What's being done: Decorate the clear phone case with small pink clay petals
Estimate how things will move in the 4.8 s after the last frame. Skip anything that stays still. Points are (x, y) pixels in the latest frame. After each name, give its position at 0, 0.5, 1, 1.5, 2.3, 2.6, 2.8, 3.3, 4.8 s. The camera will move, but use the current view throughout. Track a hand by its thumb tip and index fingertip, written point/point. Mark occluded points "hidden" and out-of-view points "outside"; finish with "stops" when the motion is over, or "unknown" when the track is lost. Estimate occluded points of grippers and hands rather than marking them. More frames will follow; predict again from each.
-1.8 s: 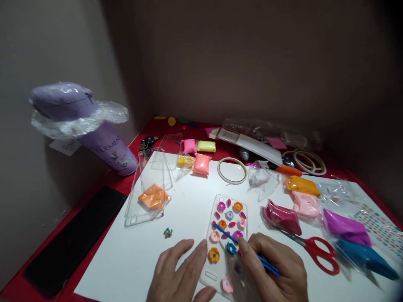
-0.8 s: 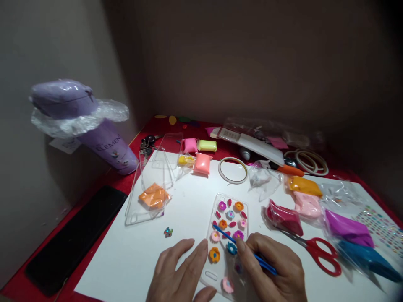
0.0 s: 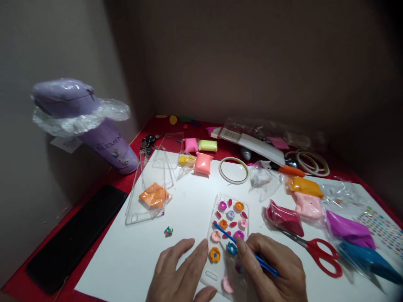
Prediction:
blue sculpting tool: (245, 248) (246, 250) (246, 250) (246, 250) (253, 249) (251, 250) (249, 244) (247, 246) (262, 283)
clear phone case decorated with clay flowers: (226, 244) (226, 244) (226, 244) (226, 244) (226, 244) (226, 244) (226, 244) (226, 244) (237, 257)
left hand: (202, 274)/(205, 247) (202, 273)/(205, 247) (202, 273)/(205, 246) (202, 274)/(205, 247) (199, 277)/(207, 247) (199, 276)/(205, 245) (198, 275)/(204, 245) (203, 277)/(208, 245) (204, 293)/(226, 265)
right hand: (242, 244)/(249, 269) (242, 243)/(249, 270) (243, 244)/(250, 271) (241, 243)/(249, 270) (247, 242)/(260, 271) (245, 242)/(257, 271) (247, 243)/(251, 263) (250, 251)/(246, 258) (255, 276)/(259, 296)

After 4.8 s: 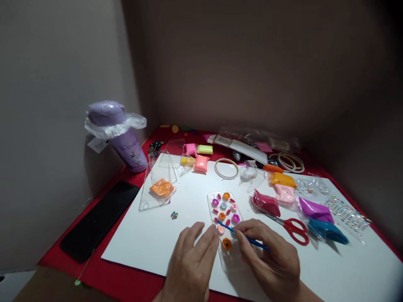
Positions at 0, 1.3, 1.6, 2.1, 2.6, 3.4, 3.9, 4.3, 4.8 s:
blue sculpting tool: (243, 235) (239, 228) (239, 228) (240, 227) (241, 228) (241, 227) (258, 224) (269, 228) (278, 229)
left hand: (203, 253)/(220, 233) (208, 251)/(221, 233) (207, 251)/(221, 233) (206, 252)/(222, 233) (206, 251)/(222, 234) (205, 251)/(222, 234) (220, 261)/(225, 256) (216, 263)/(228, 265) (215, 257)/(225, 259)
right hand: (239, 233)/(241, 242) (239, 226)/(238, 234) (238, 225)/(239, 234) (239, 225)/(239, 235) (239, 225)/(239, 233) (239, 225)/(239, 233) (256, 221)/(260, 229) (267, 225)/(272, 234) (274, 225)/(279, 235)

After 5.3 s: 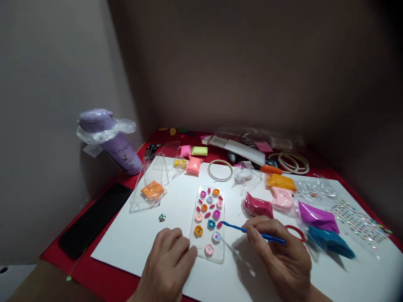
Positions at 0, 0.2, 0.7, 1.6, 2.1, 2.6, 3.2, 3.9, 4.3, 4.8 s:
blue sculpting tool: (253, 232) (254, 227) (248, 223) (248, 230) (249, 240) (246, 241) (245, 243) (251, 235) (250, 235) (254, 237)
left hand: (186, 256)/(199, 255) (187, 259)/(196, 253) (185, 259)/(196, 253) (190, 250)/(201, 248) (189, 249)/(201, 247) (189, 249)/(200, 247) (187, 248)/(199, 248) stops
right hand: (251, 231)/(252, 234) (252, 230)/(249, 226) (246, 226)/(243, 222) (250, 235)/(243, 232) (246, 239)/(242, 247) (245, 241)/(237, 247) (241, 239)/(235, 246) (249, 233)/(245, 241) stops

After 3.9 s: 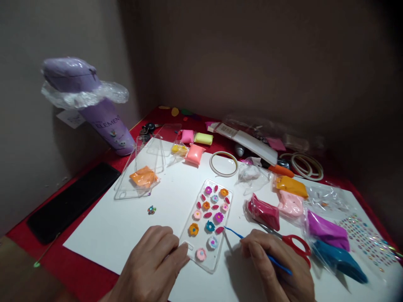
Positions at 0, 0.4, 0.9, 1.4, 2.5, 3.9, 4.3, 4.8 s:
blue sculpting tool: (257, 249) (256, 249) (261, 252) (259, 252) (257, 250) (253, 245) (254, 242) (257, 239)
left hand: (181, 251)/(190, 256) (180, 251)/(190, 256) (180, 251)/(191, 256) (179, 251)/(190, 256) (180, 253)/(191, 257) (173, 251)/(185, 259) (174, 252)/(181, 267) (174, 250)/(179, 268)
right hand: (255, 246)/(248, 255) (254, 246)/(248, 256) (257, 246)/(250, 257) (256, 246)/(249, 258) (267, 257)/(249, 258) (258, 245)/(247, 256) (261, 241)/(247, 253) (263, 233)/(250, 246)

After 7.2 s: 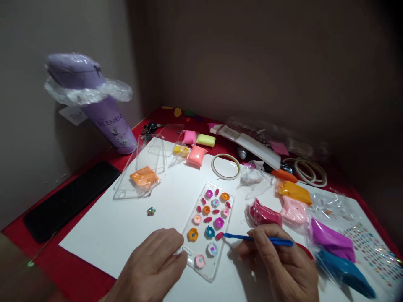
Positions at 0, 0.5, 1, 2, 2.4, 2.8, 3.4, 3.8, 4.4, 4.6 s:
blue sculpting tool: (258, 239) (260, 236) (255, 234) (264, 242) (266, 240) (266, 253) (260, 250) stops
left hand: (174, 261)/(177, 276) (178, 265)/(178, 277) (178, 264)/(179, 276) (178, 266)/(180, 273) (178, 269)/(178, 276) (181, 272)/(179, 274) (180, 272)/(179, 274) (178, 266)/(179, 273) (176, 263)/(177, 276) (175, 263)/(178, 275)
right hand: (256, 231)/(250, 240) (256, 229)/(252, 234) (254, 228)/(250, 234) (261, 233)/(255, 248) (266, 240)/(252, 238) (262, 242)/(258, 266) (254, 243)/(254, 266) stops

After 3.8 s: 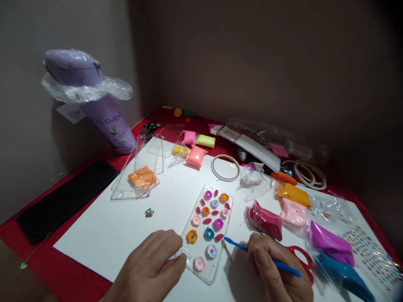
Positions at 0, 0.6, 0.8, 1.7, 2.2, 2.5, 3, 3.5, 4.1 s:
left hand: (176, 270)/(177, 277) (174, 266)/(175, 280) (173, 266)/(176, 279) (172, 258)/(178, 273) (171, 257)/(177, 273) (171, 258)/(176, 275) (171, 261)/(177, 275) (174, 271)/(177, 278) (176, 269)/(180, 275)
right hand: (255, 247)/(254, 271) (256, 247)/(255, 271) (254, 247)/(254, 272) (257, 246)/(254, 270) (254, 245)/(252, 268) (257, 245)/(256, 271) (257, 246)/(255, 271) (254, 248)/(253, 272) (247, 251)/(244, 271)

